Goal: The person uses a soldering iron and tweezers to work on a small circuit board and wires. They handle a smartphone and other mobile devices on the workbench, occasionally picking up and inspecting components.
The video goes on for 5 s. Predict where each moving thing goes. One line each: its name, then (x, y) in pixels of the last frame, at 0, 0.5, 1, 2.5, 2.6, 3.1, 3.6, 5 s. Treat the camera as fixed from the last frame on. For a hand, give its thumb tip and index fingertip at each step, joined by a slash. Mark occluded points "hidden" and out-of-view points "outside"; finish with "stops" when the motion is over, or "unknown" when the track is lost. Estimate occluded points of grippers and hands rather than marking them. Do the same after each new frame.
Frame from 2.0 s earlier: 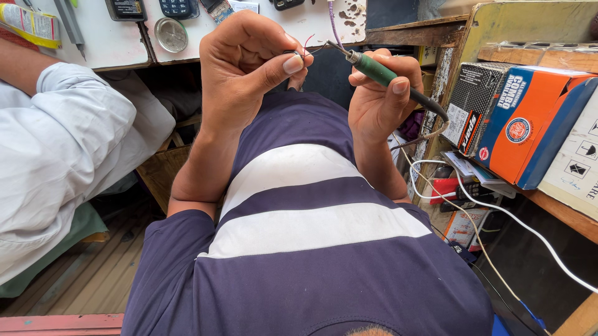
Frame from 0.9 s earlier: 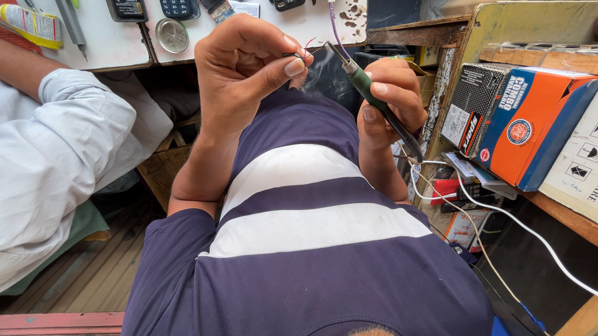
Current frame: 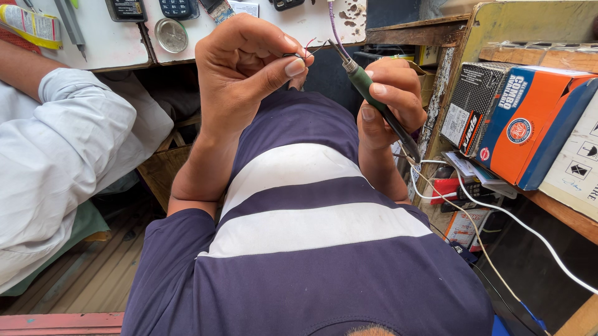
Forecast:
green-handled soldering iron: (368, 90) (368, 90) (380, 94) (383, 84) (383, 84) (383, 83) (385, 83) (366, 92)
small component with red and black wires: (303, 54) (303, 54) (305, 54) (310, 60) (311, 60) (312, 60) (313, 61) (316, 51)
left hand: (294, 62)/(288, 49) (295, 63)/(289, 50) (298, 62)/(290, 51) (303, 68)/(296, 55) (303, 68)/(297, 56) (304, 69)/(298, 56) (305, 69)/(298, 55) (313, 64)/(305, 52)
right hand: (362, 108)/(376, 90) (362, 108)/(376, 89) (376, 115)/(391, 90) (399, 100)/(388, 67) (400, 100)/(388, 67) (399, 99)/(388, 66) (401, 101)/(391, 69) (357, 112)/(374, 91)

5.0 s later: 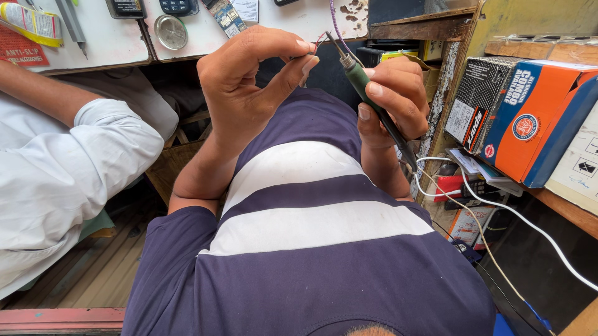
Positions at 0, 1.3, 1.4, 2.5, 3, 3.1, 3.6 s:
green-handled soldering iron: (365, 89) (367, 86) (367, 85) (389, 70) (394, 66) (401, 62) (396, 22)
small component with red and black wires: (314, 47) (310, 48) (310, 48) (311, 52) (308, 51) (307, 51) (259, 49)
left hand: (311, 60)/(303, 48) (306, 61)/(296, 43) (305, 61)/(298, 43) (307, 66)/(297, 48) (305, 65)/(295, 46) (304, 65)/(293, 47) (255, 58)/(250, 38)
right hand: (356, 108)/(373, 88) (363, 105)/(377, 80) (363, 105)/(377, 81) (414, 81)/(391, 56) (421, 77)/(397, 50) (426, 76)/(405, 47) (398, 51)/(402, 21)

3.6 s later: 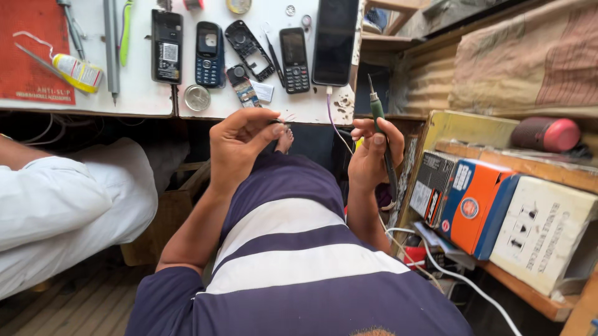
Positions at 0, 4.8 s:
green-handled soldering iron: (379, 119) (283, 93)
small component with red and black wires: (282, 122) (252, 100)
right hand: (381, 139)/(383, 120) (261, 116)/(272, 102)

